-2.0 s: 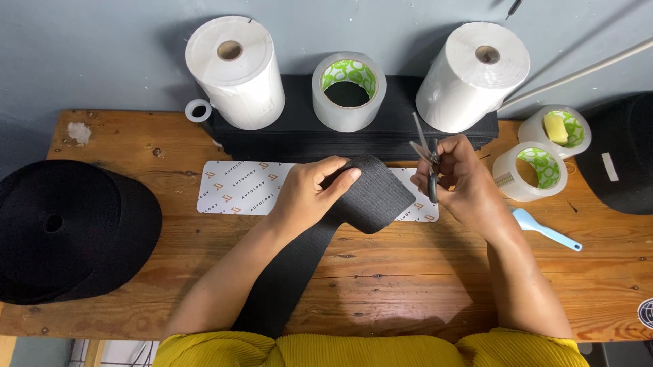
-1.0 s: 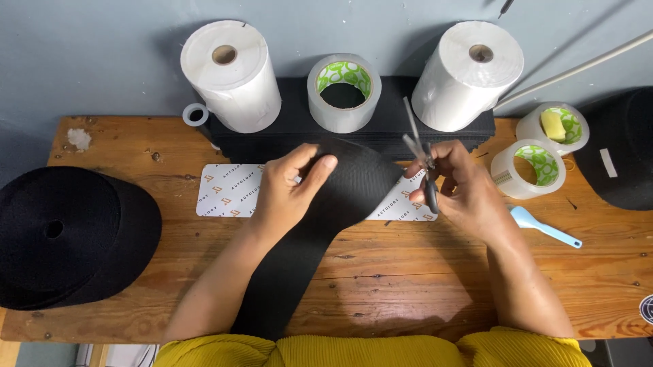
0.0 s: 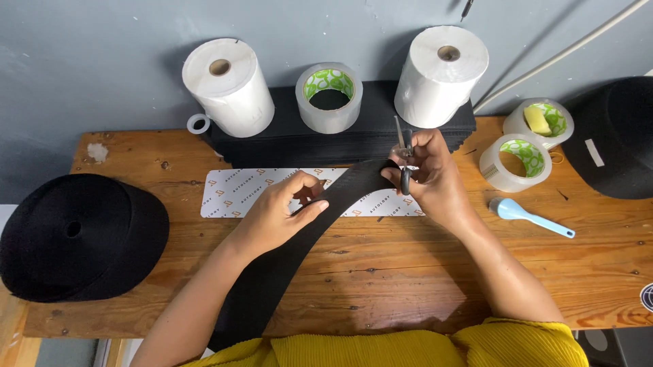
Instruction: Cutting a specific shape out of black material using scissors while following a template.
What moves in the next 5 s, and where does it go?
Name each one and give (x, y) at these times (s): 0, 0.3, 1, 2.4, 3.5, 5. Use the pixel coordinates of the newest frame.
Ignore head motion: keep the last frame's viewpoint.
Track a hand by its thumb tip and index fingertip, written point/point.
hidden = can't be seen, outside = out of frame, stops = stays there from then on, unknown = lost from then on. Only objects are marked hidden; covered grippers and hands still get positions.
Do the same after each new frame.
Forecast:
black fabric strip: (283, 259) (285, 260) (291, 246) (291, 211) (259, 213) (258, 216)
black-handled scissors: (404, 155) (410, 152) (397, 172) (400, 178) (373, 184) (372, 183)
left hand: (323, 204)/(322, 192) (321, 199)/(321, 188) (330, 207)/(334, 199) (368, 230)/(362, 212) (330, 207)/(335, 221) (328, 207)/(333, 218)
right hand: (387, 173)/(408, 151) (388, 173)/(411, 150) (388, 194)/(400, 167) (398, 202)/(404, 170) (377, 218)/(392, 189) (380, 216)/(393, 186)

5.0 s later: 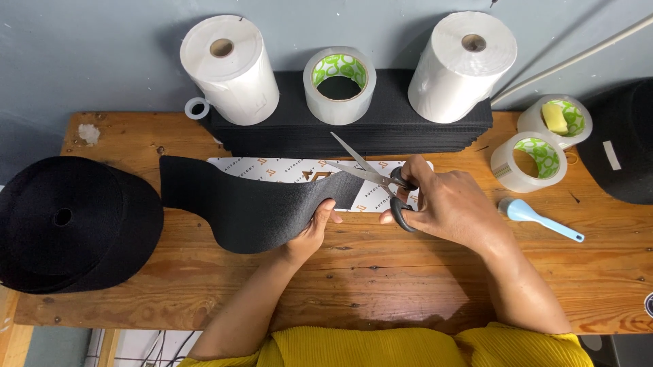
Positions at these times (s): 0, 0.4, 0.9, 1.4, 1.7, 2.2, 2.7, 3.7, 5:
black fabric strip: (259, 211) (260, 211) (256, 215) (257, 214) (252, 215) (257, 212) (256, 211) (256, 210) (278, 188)
black-handled scissors: (382, 180) (381, 180) (380, 180) (384, 180) (383, 180) (382, 181) (381, 180) (383, 180) (419, 153)
left hand: (333, 203)/(338, 215) (334, 204)/(338, 215) (334, 203)/(336, 214) (334, 202)/(336, 210) (334, 202)/(337, 212) (337, 203)/(337, 212) (332, 202)/(336, 215) (334, 200)/(337, 217) (368, 221)/(355, 220)
right hand: (389, 215)/(404, 185) (390, 215)/(405, 184) (390, 214)/(408, 184) (393, 209)/(412, 181) (392, 210)/(411, 183) (390, 211)/(408, 184) (394, 210)/(411, 184) (400, 209)/(412, 183) (425, 185)/(450, 154)

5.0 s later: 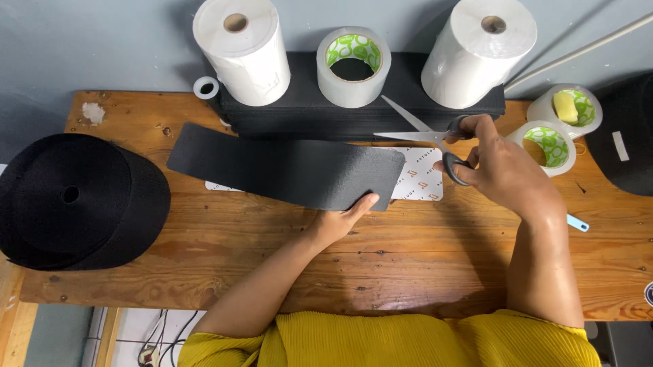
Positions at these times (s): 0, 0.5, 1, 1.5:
black-handled scissors: (433, 137) (469, 172) (482, 161) (475, 159)
left hand: (377, 205)/(364, 204) (381, 210)/(380, 213) (387, 210)/(373, 185) (386, 213)/(355, 206)
right hand: (438, 169)/(464, 138) (484, 190)/(491, 172) (496, 174)/(511, 165) (495, 177)/(499, 172)

